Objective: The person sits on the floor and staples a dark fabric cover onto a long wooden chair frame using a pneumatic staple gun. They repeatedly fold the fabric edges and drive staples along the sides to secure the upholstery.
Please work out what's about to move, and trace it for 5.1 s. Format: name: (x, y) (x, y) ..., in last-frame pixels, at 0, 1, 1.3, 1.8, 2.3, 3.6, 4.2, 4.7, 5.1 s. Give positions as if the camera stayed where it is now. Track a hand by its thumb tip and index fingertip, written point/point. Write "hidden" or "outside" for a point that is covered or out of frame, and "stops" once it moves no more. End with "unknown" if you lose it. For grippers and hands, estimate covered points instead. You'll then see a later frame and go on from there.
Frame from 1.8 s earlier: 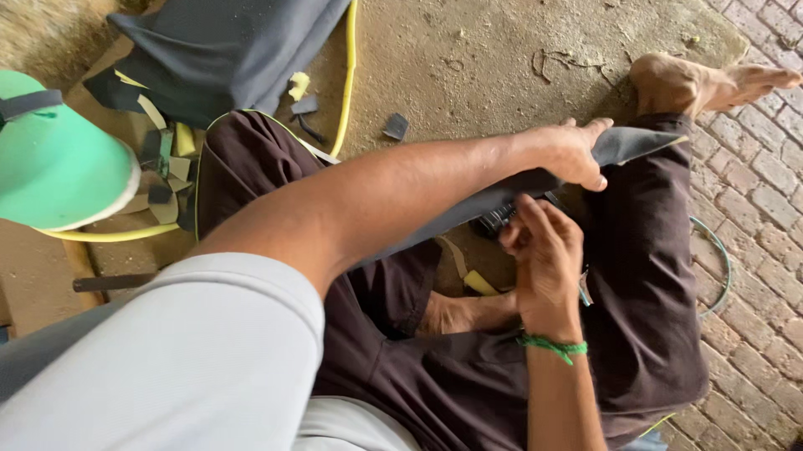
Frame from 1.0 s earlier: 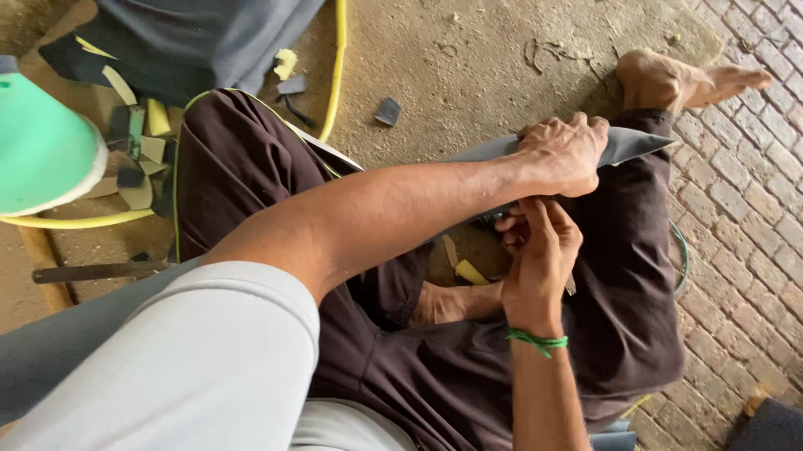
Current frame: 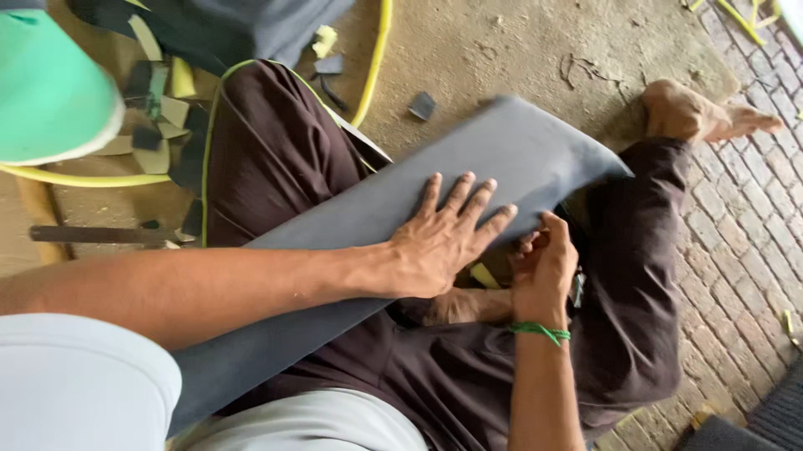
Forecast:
long wooden panel covered in dark fabric: (345, 244) (378, 194) (402, 176) (387, 185) (374, 194) (382, 178) (379, 176) (388, 182) (380, 207)
black pneumatic staple gun: (524, 231) (524, 231) (524, 231) (524, 231) (524, 231) (644, 203) (612, 207) (560, 222) (562, 221)
left hand: (446, 264)/(512, 206) (527, 101)/(546, 123) (581, 76)/(577, 111) (567, 96)/(554, 111) (570, 153)/(589, 129) (550, 133)/(596, 100) (536, 143)/(589, 95) (553, 156)/(587, 99) (569, 188)/(581, 108)
right hand: (555, 215)/(544, 229) (581, 138)/(560, 160) (570, 118)/(545, 147) (549, 128)/(523, 153) (543, 218)/(542, 215) (620, 195)/(637, 182) (595, 202)/(605, 192) (527, 230)/(537, 217) (507, 184)/(498, 201)

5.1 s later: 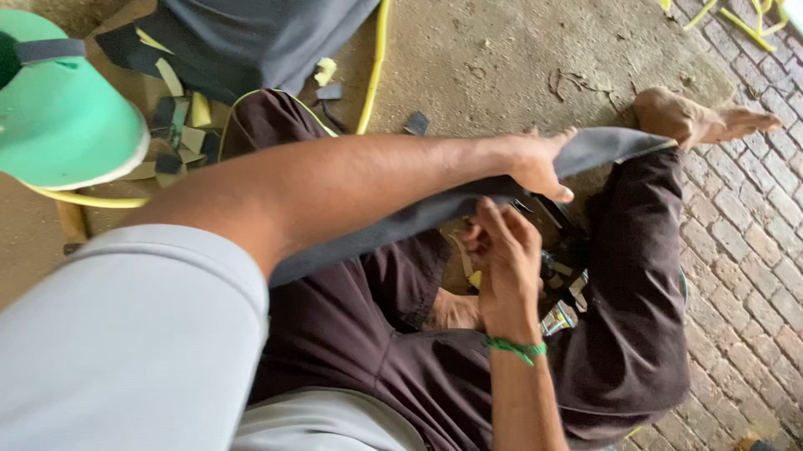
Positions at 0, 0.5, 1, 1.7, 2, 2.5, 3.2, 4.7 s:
long wooden panel covered in dark fabric: (376, 233) (372, 249) (374, 246) (375, 190) (375, 195) (375, 193) (376, 185) (379, 184)
black pneumatic staple gun: (550, 225) (550, 225) (550, 225) (550, 225) (550, 225) (550, 225) (568, 221) (577, 195)
left hand: (566, 203)/(572, 125) (564, 210)/(576, 126) (552, 207)/(572, 131) (519, 115)/(515, 141) (509, 117)/(508, 131) (523, 151)/(542, 118) (516, 135)/(541, 97) (502, 151)/(552, 90)
right hand: (490, 204)/(484, 221) (503, 193)/(496, 212) (498, 203)/(494, 224) (497, 142)/(480, 166) (488, 141)/(469, 165) (487, 155)/(470, 172) (550, 226)/(575, 197) (550, 194)/(561, 188)

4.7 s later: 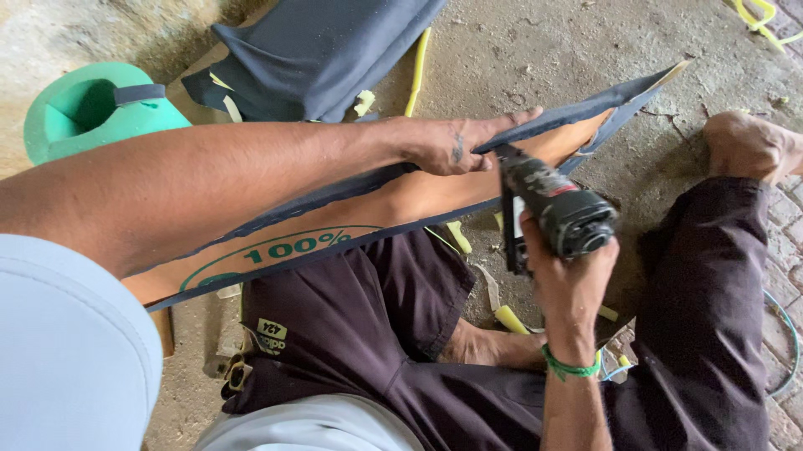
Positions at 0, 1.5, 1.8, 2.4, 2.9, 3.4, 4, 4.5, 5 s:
long wooden panel covered in dark fabric: (364, 207) (344, 242) (336, 216) (338, 211) (332, 207) (336, 202) (335, 203) (336, 206) (326, 205)
black pneumatic staple gun: (552, 219) (453, 225) (453, 225) (453, 225) (520, 228) (558, 203) (464, 188) (455, 196) (454, 205)
left hand: (492, 171)/(541, 105) (537, 198)/(540, 128) (472, 126)/(494, 132) (474, 143)/(495, 119) (449, 151)/(473, 108) (445, 136)/(471, 93) (452, 146)/(483, 92) (450, 157)/(482, 88) (436, 167)/(474, 86)
right hand: (530, 217)/(546, 211) (407, 225)/(412, 228) (372, 211)/(461, 170) (374, 181)/(454, 140) (505, 261)/(533, 206) (536, 225)/(557, 223) (460, 208)/(472, 200) (449, 221)/(466, 199) (443, 228)/(457, 216)

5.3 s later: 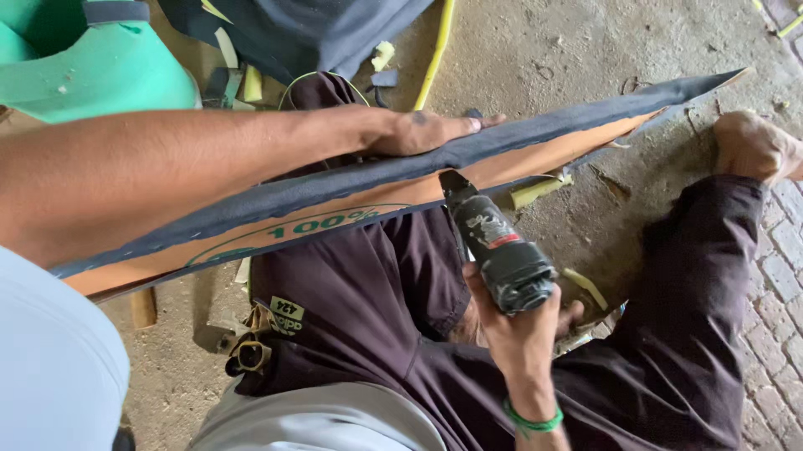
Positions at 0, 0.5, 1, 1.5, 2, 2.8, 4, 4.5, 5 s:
long wooden panel covered in dark fabric: (364, 197) (353, 200) (349, 198) (353, 196) (354, 193) (356, 224) (350, 289) (347, 298) (336, 280)
black pneumatic staple gun: (496, 251) (478, 233) (515, 228) (506, 226) (494, 223) (504, 248) stops
left hand: (478, 128)/(499, 120) (449, 150)/(481, 108) (453, 159)/(496, 107) (447, 164)/(497, 107) (430, 173)/(481, 101) (419, 242)/(491, 162) (613, 206)/(609, 230) (598, 249)/(595, 238) (584, 222)/(577, 230)
right hand: (476, 271)/(492, 265) (457, 250)/(470, 250) (486, 245)/(501, 227) (475, 245)/(490, 230) (474, 245)/(490, 233) (612, 238)/(644, 205) (617, 239)/(567, 257) (552, 232)/(544, 269) (560, 213)/(548, 243)

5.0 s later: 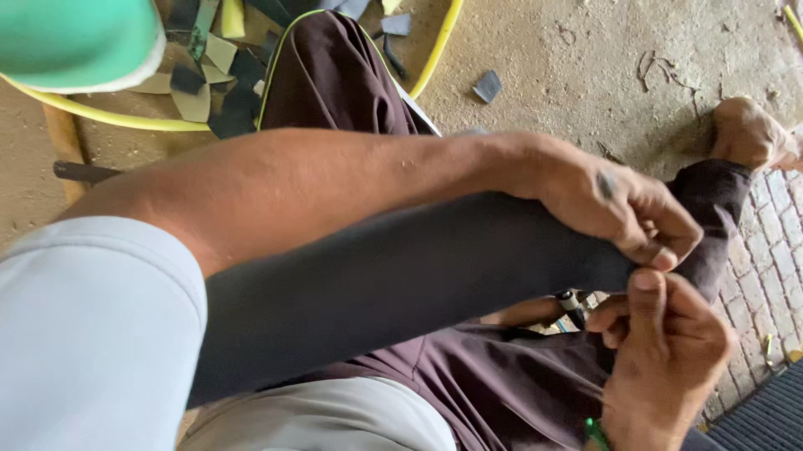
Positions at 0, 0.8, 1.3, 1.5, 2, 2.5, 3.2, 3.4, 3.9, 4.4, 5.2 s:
long wooden panel covered in dark fabric: (345, 288) (359, 245) (359, 235) (337, 225) (307, 171) (306, 160) (304, 150) (318, 161) (332, 179) (342, 183) (333, 181)
black pneumatic staple gun: (568, 303) (568, 303) (568, 303) (568, 303) (568, 303) (568, 303) (568, 303) (568, 303) (568, 303) (642, 239) (676, 270)
left hand: (664, 274)/(641, 271) (706, 188)/(695, 200) (689, 175)/(651, 191) (666, 119)/(643, 104) (531, 119)/(573, 57) (507, 154)/(577, 118) (612, 84)/(606, 63) (649, 61)/(617, 79) (665, 116)/(633, 105) (637, 124)/(615, 101) (588, 131)/(618, 106)
right hand: (645, 264)/(611, 284) (647, 218)/(635, 257) (661, 174)/(627, 204) (674, 130)/(633, 165) (691, 46)/(638, 93) (666, 115)/(602, 157) (654, 83)/(590, 132) (639, 86)/(579, 123) (538, 229)/(558, 221) (582, 252)/(607, 230) (588, 273)/(613, 248)

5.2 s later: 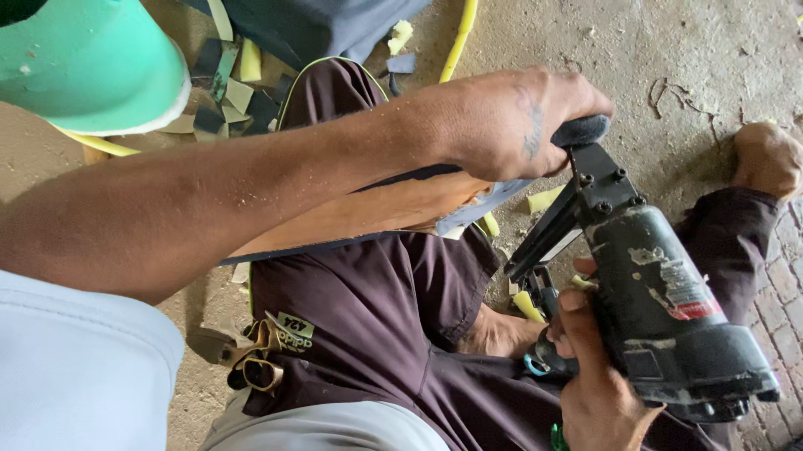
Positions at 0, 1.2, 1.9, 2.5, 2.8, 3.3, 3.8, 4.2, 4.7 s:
long wooden panel covered in dark fabric: (326, 215) (326, 211) (344, 235) (322, 215) (318, 211) (306, 227) (312, 242) (314, 231) (326, 226)
black pneumatic staple gun: (627, 282) (580, 251) (574, 297) (574, 297) (574, 297) (574, 297) (545, 262) (659, 289) (614, 291)
left hand: (555, 158)/(581, 134) (551, 162)/(574, 123) (645, 164)/(581, 212) (561, 124)/(526, 173) (563, 115)/(591, 102) (545, 187)/(583, 164) (570, 217)/(614, 166) (536, 187)/(584, 139) (538, 183)/(609, 136)
right hand: (563, 292)/(588, 266) (547, 270)/(590, 246) (532, 239)/(492, 237) (547, 174)/(513, 214) (532, 161)/(496, 194) (503, 220)/(484, 214) (511, 280)/(549, 237) (607, 308)/(634, 279) (561, 309)/(585, 282)

